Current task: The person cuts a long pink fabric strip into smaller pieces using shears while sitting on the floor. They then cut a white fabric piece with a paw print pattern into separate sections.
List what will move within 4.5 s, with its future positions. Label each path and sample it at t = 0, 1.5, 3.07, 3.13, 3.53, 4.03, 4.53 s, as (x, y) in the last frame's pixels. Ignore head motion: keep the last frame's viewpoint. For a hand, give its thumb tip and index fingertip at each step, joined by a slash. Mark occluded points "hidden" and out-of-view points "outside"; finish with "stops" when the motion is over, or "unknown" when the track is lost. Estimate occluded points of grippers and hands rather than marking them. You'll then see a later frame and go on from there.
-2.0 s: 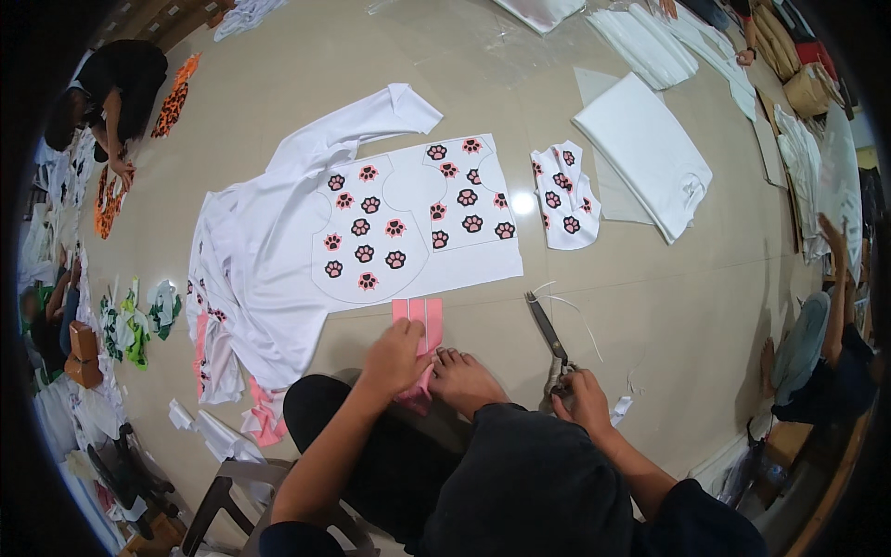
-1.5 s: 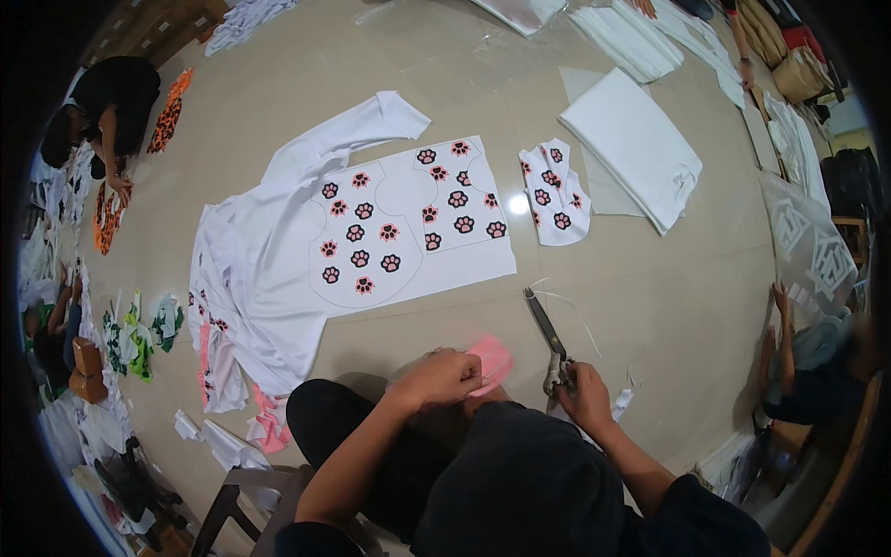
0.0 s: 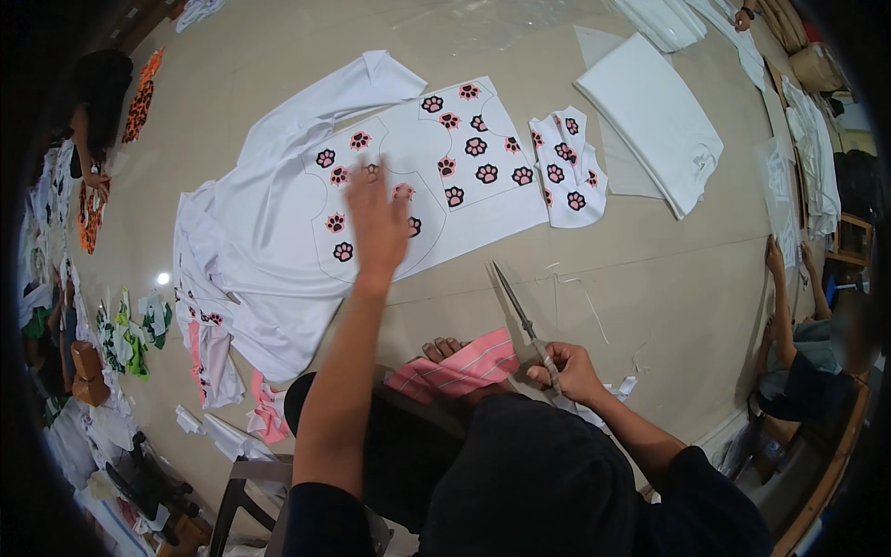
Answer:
large metal shears: (530, 331) (486, 309) (481, 296) (482, 296) (482, 292) (478, 277) (477, 278)
left hand: (409, 193)/(386, 161) (458, 257)/(459, 271) stops
right hand: (528, 373)/(543, 370) (479, 346)/(489, 353) (473, 332)/(485, 338) (474, 333)/(485, 340) (471, 320)/(482, 326) stops

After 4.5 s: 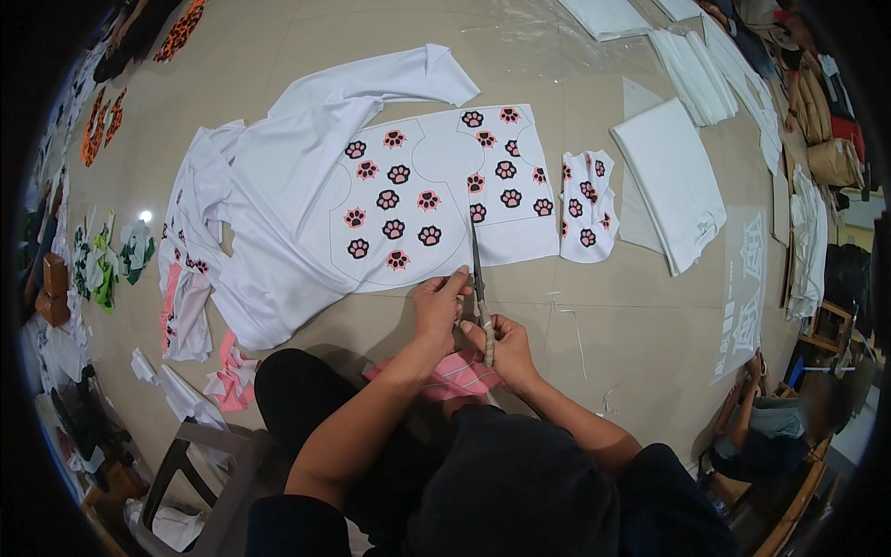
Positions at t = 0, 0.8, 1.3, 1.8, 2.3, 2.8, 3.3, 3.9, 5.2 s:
large metal shears: (479, 290) (479, 288) (480, 283) (479, 283) (480, 272) (480, 267) (480, 265) (478, 256) (478, 244)
right hand: (466, 325)/(475, 333) (467, 324)/(478, 334) (467, 316)/(475, 326) (466, 318)/(474, 328) (468, 304)/(476, 317) (467, 299)/(478, 313) (466, 299)/(475, 310) (467, 288)/(480, 302) (463, 272)/(478, 290)

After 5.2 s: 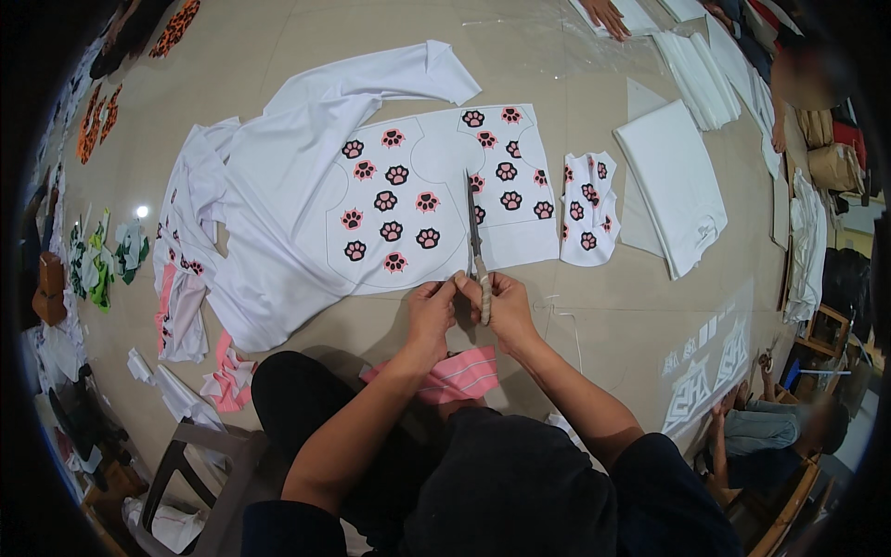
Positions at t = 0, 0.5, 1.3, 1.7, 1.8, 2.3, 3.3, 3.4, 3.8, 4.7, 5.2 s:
large metal shears: (476, 246) (474, 248) (522, 194) (518, 202) (531, 202) (508, 248) (477, 331) (475, 327) (468, 321) (459, 308) (459, 308)
large white paw print fabric: (376, 206) (373, 206) (372, 209) (382, 255) (389, 255) (379, 251) (376, 262) stops
left hand: (457, 274)/(451, 289) (452, 270)/(448, 285) (367, 232)/(345, 189) (413, 320)/(360, 277) (413, 296)/(372, 252) (354, 272)/(303, 240) (424, 269)/(408, 253) (437, 271)/(422, 257) (441, 291)/(436, 284) stops
right hand: (462, 276)/(476, 293) (462, 280)/(475, 294) (504, 241)/(536, 231) (523, 238)/(549, 214) (529, 242)/(557, 218) (511, 287)/(537, 263) (474, 372)/(475, 374) (469, 366)/(470, 368) (460, 355)/(462, 361) (449, 343)/(451, 351) (449, 341)/(446, 351)

